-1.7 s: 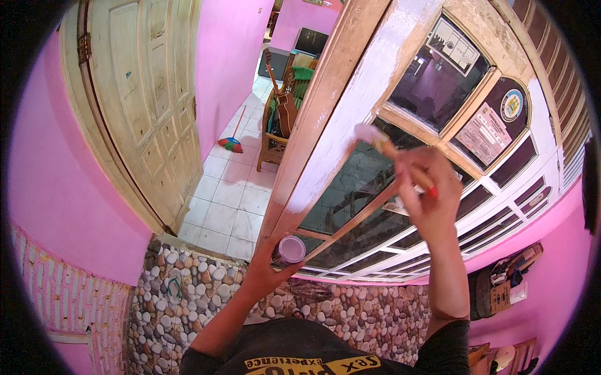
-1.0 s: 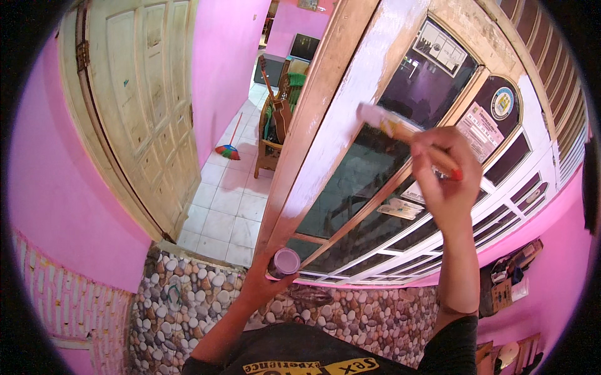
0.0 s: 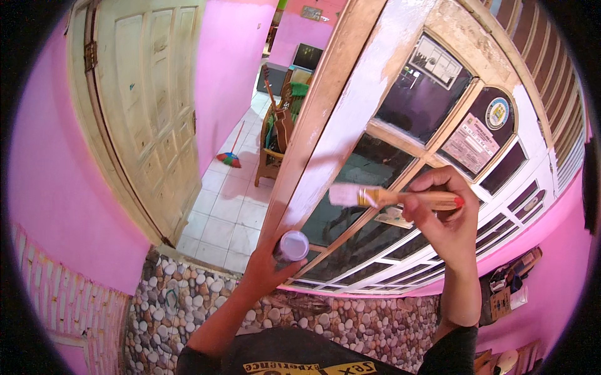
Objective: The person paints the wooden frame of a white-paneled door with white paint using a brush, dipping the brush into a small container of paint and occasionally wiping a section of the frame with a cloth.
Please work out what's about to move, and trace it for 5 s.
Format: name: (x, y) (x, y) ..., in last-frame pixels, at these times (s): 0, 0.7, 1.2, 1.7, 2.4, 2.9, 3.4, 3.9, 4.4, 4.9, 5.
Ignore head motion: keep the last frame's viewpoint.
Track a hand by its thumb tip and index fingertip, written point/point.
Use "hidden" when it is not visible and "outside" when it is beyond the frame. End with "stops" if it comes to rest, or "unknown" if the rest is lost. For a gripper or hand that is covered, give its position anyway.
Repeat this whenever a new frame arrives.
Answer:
wooden paintbrush with red tip: (394, 198) (333, 239) (353, 225) (391, 193) (449, 79) (453, 68) (464, 52) (476, 33) (489, 25) (439, 93) (456, 76)
small paint can: (292, 247) (301, 244) (301, 240) (327, 209) (333, 192) (311, 234) (306, 254) (301, 267) (296, 269) (291, 270) (290, 270)
left hand: (306, 265)/(291, 230) (312, 263)/(301, 224) (313, 259)/(300, 220) (340, 230)/(324, 189) (351, 211)/(333, 171) (328, 252)/(309, 213) (322, 272)/(306, 237) (319, 284)/(304, 250) (313, 284)/(298, 254) (306, 284)/(290, 253) (307, 287)/(289, 254)
right hand: (410, 201)/(415, 186) (331, 244)/(337, 234) (370, 214)/(369, 214) (413, 187)/(407, 185) (461, 86)/(460, 80) (463, 79)/(464, 73) (474, 62)/(473, 53) (485, 41)/(484, 31) (497, 36)/(495, 27) (447, 104)/(449, 93) (460, 91)/(463, 81)

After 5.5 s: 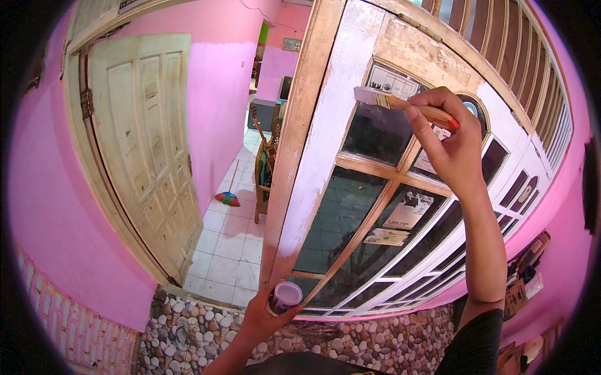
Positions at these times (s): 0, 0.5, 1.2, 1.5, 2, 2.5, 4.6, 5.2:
wooden paintbrush with red tip: (406, 105) (407, 104) (386, 98) (378, 79) (390, 46) (377, 93) (389, 61) (407, 85)
small paint can: (285, 297) (286, 298) (283, 300) (283, 300) (283, 300) (279, 301) (276, 306) (278, 308)
left hand: (300, 309)/(284, 282) (301, 311)/(284, 283) (297, 313)/(280, 284) (298, 312)/(282, 286) (296, 312)/(280, 287) (293, 313)/(276, 288) (291, 318)/(275, 293) (293, 320)/(274, 295)
right hand: (413, 115)/(416, 105) (415, 114)/(418, 104) (396, 100)/(397, 94) (386, 78)/(388, 74) (396, 48)/(397, 41) (384, 94)/(388, 91) (394, 63)/(398, 59) (428, 94)/(428, 87)

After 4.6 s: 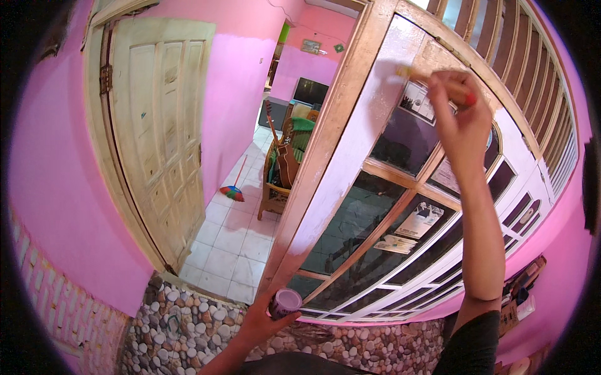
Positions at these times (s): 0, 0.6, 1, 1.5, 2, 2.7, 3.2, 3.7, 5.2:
wooden paintbrush with red tip: (426, 81) (441, 105) (352, 276) (326, 304) (339, 303) (336, 293) (333, 288) (332, 266) (341, 239)
small paint can: (285, 303) (287, 304) (287, 303) (296, 304) (307, 309) (302, 294) (296, 289) (295, 280) (283, 299)
left hand: (300, 315)/(285, 290) (301, 318)/(284, 291) (299, 314)/(285, 289) (302, 316)/(294, 288) (315, 319)/(303, 295) (312, 306)/(300, 282) (303, 301)/(294, 277) (304, 290)/(294, 269) (293, 310)/(280, 287)
right hand: (432, 83)/(434, 79) (459, 115)/(458, 109) (365, 275)/(369, 269) (324, 306)/(330, 300) (340, 304)/(345, 298) (351, 289)/(348, 289) (349, 289)/(345, 287) (342, 271)/(341, 265) (340, 257)/(342, 247)

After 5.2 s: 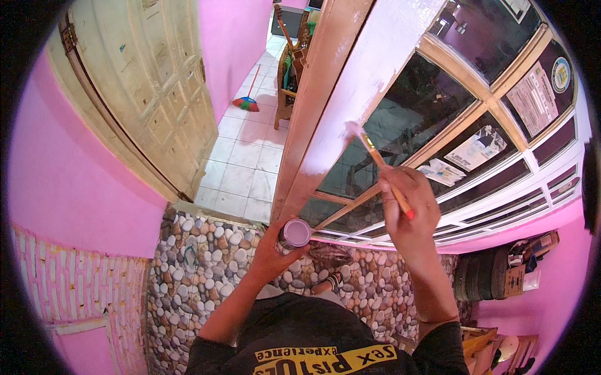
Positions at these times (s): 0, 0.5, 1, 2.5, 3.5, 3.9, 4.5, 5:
wooden paintbrush with red tip: (378, 161) (388, 152) (407, 143) (412, 137) (392, 157) (369, 214) (327, 237) (343, 230)
left hand: (307, 249)/(292, 218) (308, 252)/(293, 220) (307, 254)/(291, 221) (310, 252)/(297, 221) (310, 252)/(297, 222) (311, 248)/(298, 214) (315, 251)/(305, 216) (315, 247)/(301, 211)
right hand: (375, 188)/(380, 173) (387, 177)/(390, 165) (399, 173)/(403, 162) (413, 149)/(426, 139) (391, 160)/(406, 157) (375, 212)/(383, 205) (322, 243)/(326, 232) (356, 223)/(356, 222)

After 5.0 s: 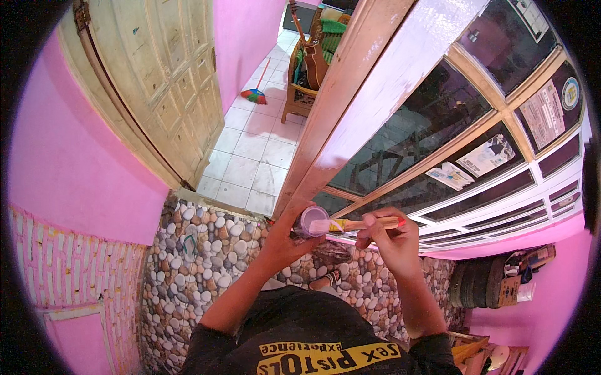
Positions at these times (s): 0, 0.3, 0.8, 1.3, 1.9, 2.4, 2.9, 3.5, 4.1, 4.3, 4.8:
wooden paintbrush with red tip: (355, 225) (363, 220) (381, 212) (413, 156) (399, 147) (405, 127) (411, 134) (426, 127) (459, 106) (461, 113) (451, 120)
small paint can: (313, 222) (316, 218) (332, 196) (333, 187) (307, 212) (311, 217) (310, 220) (310, 221) (309, 223) (306, 224) (304, 225)
left hand: (323, 241)/(312, 204) (325, 236)/(316, 201) (343, 216)/(332, 178) (346, 204)/(330, 166) (319, 228)/(303, 193) (322, 233)/(310, 199) (320, 236)/(307, 202) (322, 238)/(310, 205) (321, 242)/(307, 207) (318, 241)/(304, 205) (315, 244)/(301, 208)
right hand: (368, 219)/(367, 218) (385, 209)/(377, 215) (398, 215)/(397, 215) (435, 163)/(426, 161) (407, 143)/(407, 144) (412, 112)/(413, 117) (420, 119)/(418, 129) (436, 116)/(431, 126) (465, 92)/(457, 104) (475, 107)/(471, 113) (455, 115)/(449, 122)

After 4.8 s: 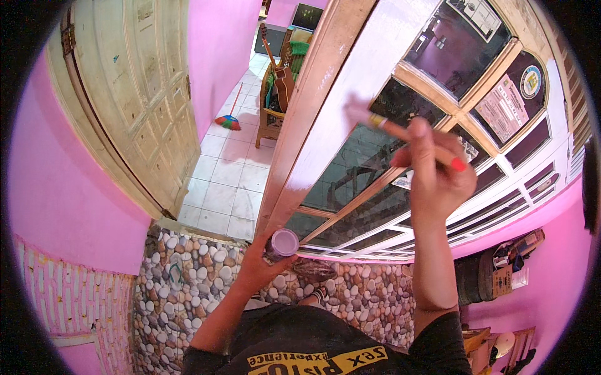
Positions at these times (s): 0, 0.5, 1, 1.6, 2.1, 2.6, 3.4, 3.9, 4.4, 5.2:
wooden paintbrush with red tip: (404, 134) (449, 89) (433, 111) (312, 218) (316, 201) (304, 218) (316, 208) (322, 200) (329, 199) (309, 216)
small paint can: (283, 244) (285, 246) (282, 246) (261, 256) (259, 258) (258, 259) (263, 260) stops
left hand: (295, 260)/(279, 228) (296, 261)/(281, 230) (293, 260)/(278, 230) (273, 269)/(257, 242) (271, 271)/(255, 243) (269, 271)/(253, 244) (274, 272)/(259, 245) unknown
right hand: (406, 129)/(403, 135) (463, 80)/(451, 88) (452, 110)/(440, 112) (312, 225)/(313, 218) (315, 218)/(316, 209) (305, 225)/(304, 214) (313, 218)/(315, 208) (319, 212)/(321, 199) (326, 213)/(327, 202) (311, 227)/(308, 218)

